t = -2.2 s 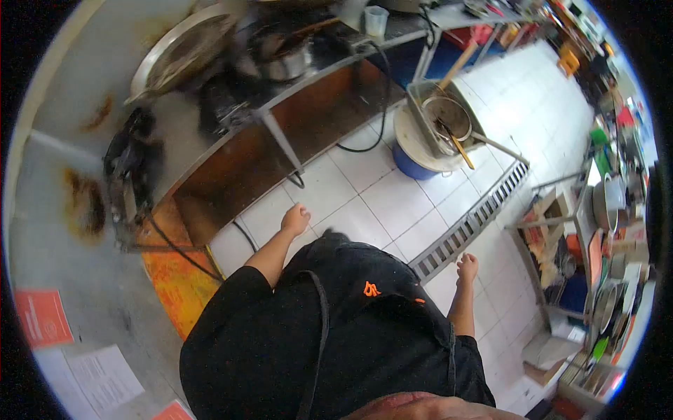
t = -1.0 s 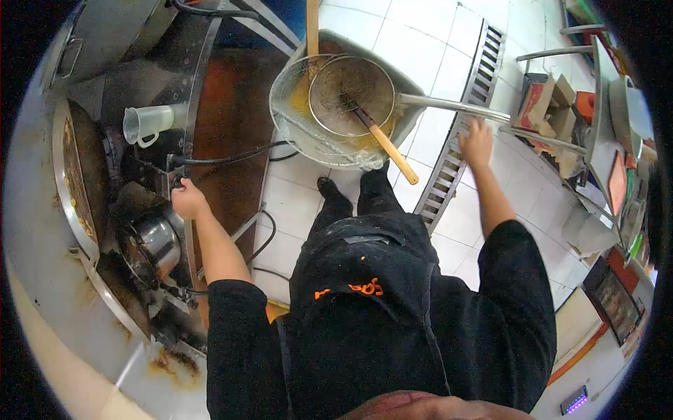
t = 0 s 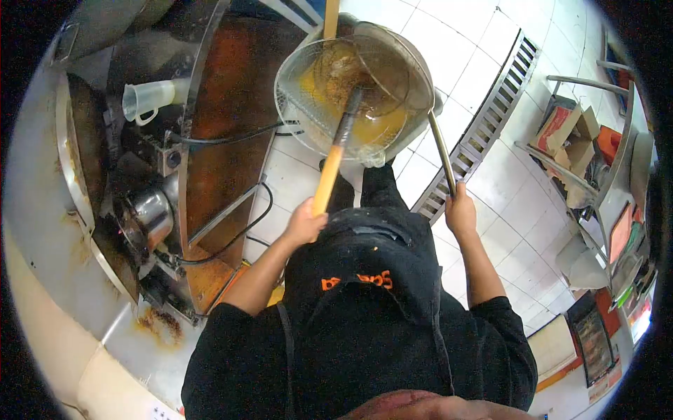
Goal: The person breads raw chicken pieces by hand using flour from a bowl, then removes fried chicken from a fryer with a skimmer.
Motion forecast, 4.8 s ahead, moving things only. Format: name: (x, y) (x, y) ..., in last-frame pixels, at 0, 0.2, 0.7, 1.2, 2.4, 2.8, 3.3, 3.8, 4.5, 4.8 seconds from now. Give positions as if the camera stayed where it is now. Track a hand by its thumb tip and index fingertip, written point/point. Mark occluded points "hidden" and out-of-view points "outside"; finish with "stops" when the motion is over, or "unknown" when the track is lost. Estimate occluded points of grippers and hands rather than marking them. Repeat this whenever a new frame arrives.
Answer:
mesh strainer with metal handle: (400, 73) (401, 64) (376, 95) (361, 100) hidden (51, 120) (65, 142) (57, 167) (47, 124) (62, 135)
wire skimmer with wooden handle: (350, 105) (317, 116) (273, 127) (275, 112) (345, 77) (346, 88) (342, 92) (344, 87) (351, 97) (350, 98)
batch of fried chicken pieces: (89, 148) (89, 148) (89, 148) (89, 148) (89, 148) (89, 148) (89, 148) (77, 186) (80, 196) (79, 201)
left hand: (326, 215)/(325, 205) (291, 239)/(287, 231) (271, 251)/(265, 248) (274, 237)/(266, 232) (261, 189)/(263, 179) (249, 193)/(256, 185) (251, 197)/(258, 189) (259, 193)/(264, 184) stops
right hand: (449, 199)/(456, 191) (451, 196)/(456, 189) (452, 192)/(453, 179) (447, 192)/(448, 179) unknown

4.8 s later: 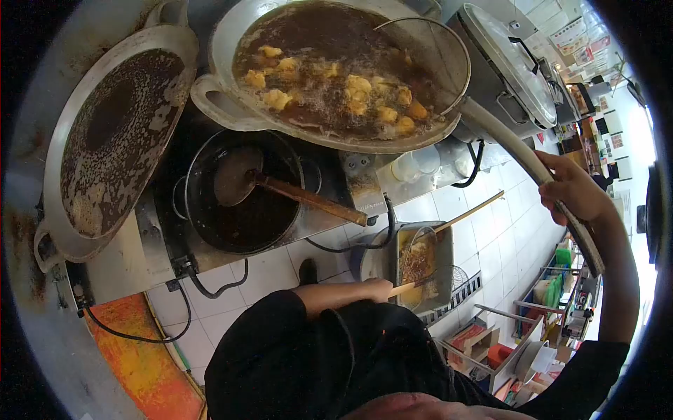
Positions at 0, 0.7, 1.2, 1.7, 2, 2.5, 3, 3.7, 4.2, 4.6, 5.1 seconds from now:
mesh strainer with metal handle: (423, 67) (350, 73) (340, 65) (326, 46) (349, 45) (333, 66) (316, 62) (450, 12) (512, 109) (541, 150) (567, 261)
wire skimmer with wooden handle: (435, 278) (432, 275) (434, 275) (434, 279) (433, 276) (432, 277) (430, 272) (424, 270) (453, 263) (440, 261) (445, 266)
batch of fried chicken pieces: (342, 92) (309, 74) (305, 68) (306, 47) (340, 47) (324, 61) (302, 64) (379, 9) (383, 53) (394, 53) (490, 169)
left hand: (384, 299)/(385, 294) (383, 299)/(381, 292) (386, 297)/(384, 290) (385, 297)/(382, 291) (384, 295)/(383, 290) (382, 295)/(380, 290) (380, 295)/(379, 289) (372, 295)/(371, 285) (387, 303)/(392, 291) (370, 288)/(369, 277) (378, 303)/(375, 293)
right hand: (546, 193)/(530, 157) (473, 192)/(452, 164) (473, 193)/(445, 170) (443, 184)/(418, 160) (464, 187)/(445, 155) (466, 212)/(448, 167) (440, 231)/(418, 192) (494, 275)/(484, 219) (467, 271)/(463, 241) (477, 284)/(472, 258) (512, 376)/(518, 343)

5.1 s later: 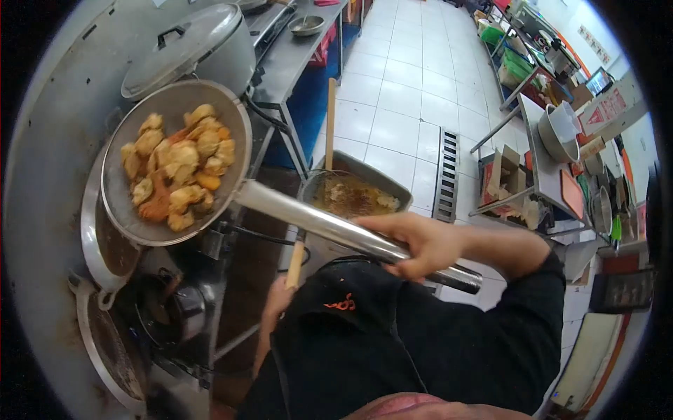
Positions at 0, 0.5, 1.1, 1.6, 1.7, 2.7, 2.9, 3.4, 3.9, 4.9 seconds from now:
mesh strainer with metal handle: (177, 164) (362, 164) (362, 199) (362, 202) (366, 204) (381, 196) (380, 195) (380, 200) stops
wire skimmer with wooden handle: (310, 205) (325, 216) (336, 215) (335, 221) (333, 222) (340, 219) (339, 216) (339, 208) stops
batch of fried chicken pieces: (177, 166) (362, 168) (362, 201) (362, 204) (366, 205) (380, 198) (380, 198) (380, 202) (387, 203) (388, 206)
left hand: (295, 286)/(290, 280) (330, 280)/(329, 279) (364, 265)/(362, 265) (368, 264)/(366, 260) (367, 267)/(364, 262) (356, 264)/(355, 257) (353, 258)/(351, 253) (363, 204)/(360, 202) (373, 196)/(373, 197) (372, 198)/(370, 199)
right hand: (397, 271)/(351, 227) (468, 263)/(455, 237) (428, 261)/(421, 251) (413, 262)/(411, 258) (417, 266)/(414, 261) (424, 269)/(424, 265) (426, 267)/(426, 264) (427, 273)/(426, 270) (428, 274)/(428, 272) (430, 270)/(430, 267)

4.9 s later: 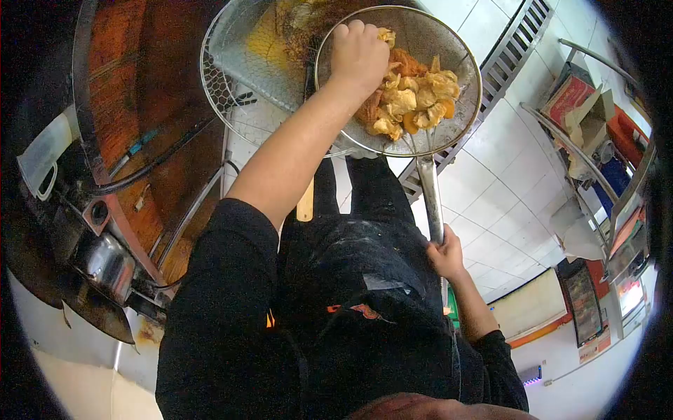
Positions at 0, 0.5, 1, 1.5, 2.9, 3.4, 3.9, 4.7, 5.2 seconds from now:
mesh strainer with metal handle: (400, 83) (405, 82) (397, 85) (403, 68) (322, 97) (322, 97) (351, 86) (351, 66) (337, 42)
wire skimmer with wooden handle: (294, 68) (294, 68) (294, 68) (285, 87) (322, 131) stops
batch of fried chicken pieces: (408, 92) (405, 85) (393, 85) (400, 62) (320, 78) (320, 78) (341, 72) (339, 58) (328, 39)
left hand: (376, 53)/(371, 54) (329, 52)/(320, 42) (279, 173)/(258, 163) (296, 194)/(281, 180) (306, 325)/(314, 315) (303, 289)/(294, 278) (466, 217)/(458, 209) (529, 186)/(533, 169) (441, 215)/(440, 193)
right hand: (431, 243)/(434, 233) (427, 250)/(429, 240) (435, 255)/(440, 247) (437, 240)/(442, 235) (364, 286)/(363, 273) (464, 272)/(472, 261) (516, 277)/(519, 270) (532, 188)/(522, 152) (565, 118)/(557, 102)

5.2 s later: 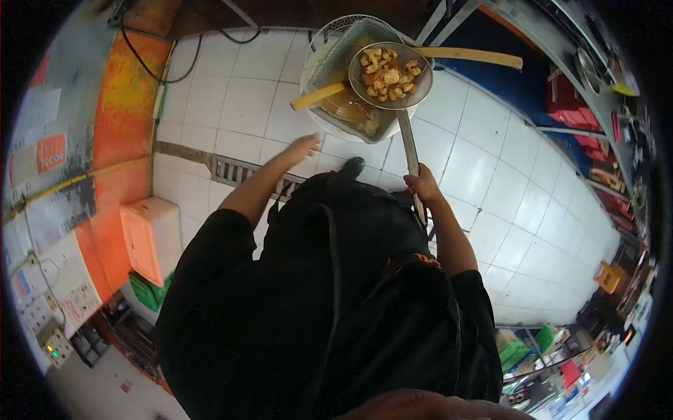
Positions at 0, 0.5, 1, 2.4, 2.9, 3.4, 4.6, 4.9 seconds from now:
mesh strainer with metal handle: (390, 76) (430, 46) (401, 69) (382, 74) (384, 72) (402, 55) (410, 62) (543, 132)
batch of fried chicken pieces: (389, 75) (427, 44) (399, 70) (376, 80) (379, 80) (397, 55) (402, 67) (534, 129)
left hand: (317, 138)/(320, 144) (318, 193)/(313, 191) (337, 144)/(328, 146) (322, 154)/(317, 156) (329, 162)/(322, 161) (338, 160)/(329, 163) (338, 162)/(332, 163) (404, 151)/(392, 152)
right hand: (406, 177)/(410, 172) (481, 198)/(483, 191) (466, 170)/(469, 168) (470, 154)/(470, 154) (502, 168)/(502, 161) (509, 162)/(507, 167) (510, 181)/(511, 175) (544, 259)/(544, 256)

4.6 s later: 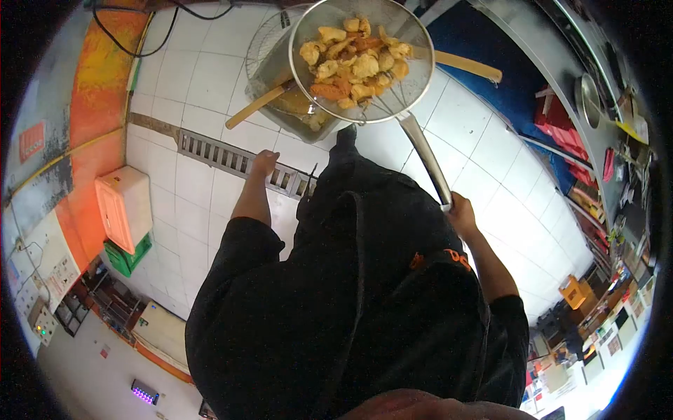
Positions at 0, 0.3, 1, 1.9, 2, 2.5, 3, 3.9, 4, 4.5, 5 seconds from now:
mesh strainer with metal handle: (362, 60) (512, 157) (561, 309) (598, 314) (602, 312) (620, 295) (634, 265) (637, 243) stops
batch of fried chicken pieces: (354, 63) (518, 169) (575, 312) (603, 316) (607, 314) (620, 294) (633, 261) (634, 241) stops
left hand: (279, 157)/(275, 156) (345, 153)/(333, 151) (511, 173)/(504, 164) (577, 222)/(577, 216) (584, 232)/(583, 226) (596, 245)/(595, 242) (603, 250)/(602, 248) (616, 260)/(616, 260) stops
right hand: (445, 210)/(448, 204) (480, 287)/(481, 284) (525, 327)/(525, 328) (582, 317)/(581, 318) (587, 316)/(586, 317) (605, 300)/(605, 301) (620, 273)/(620, 274) (622, 265)/(623, 264) stops

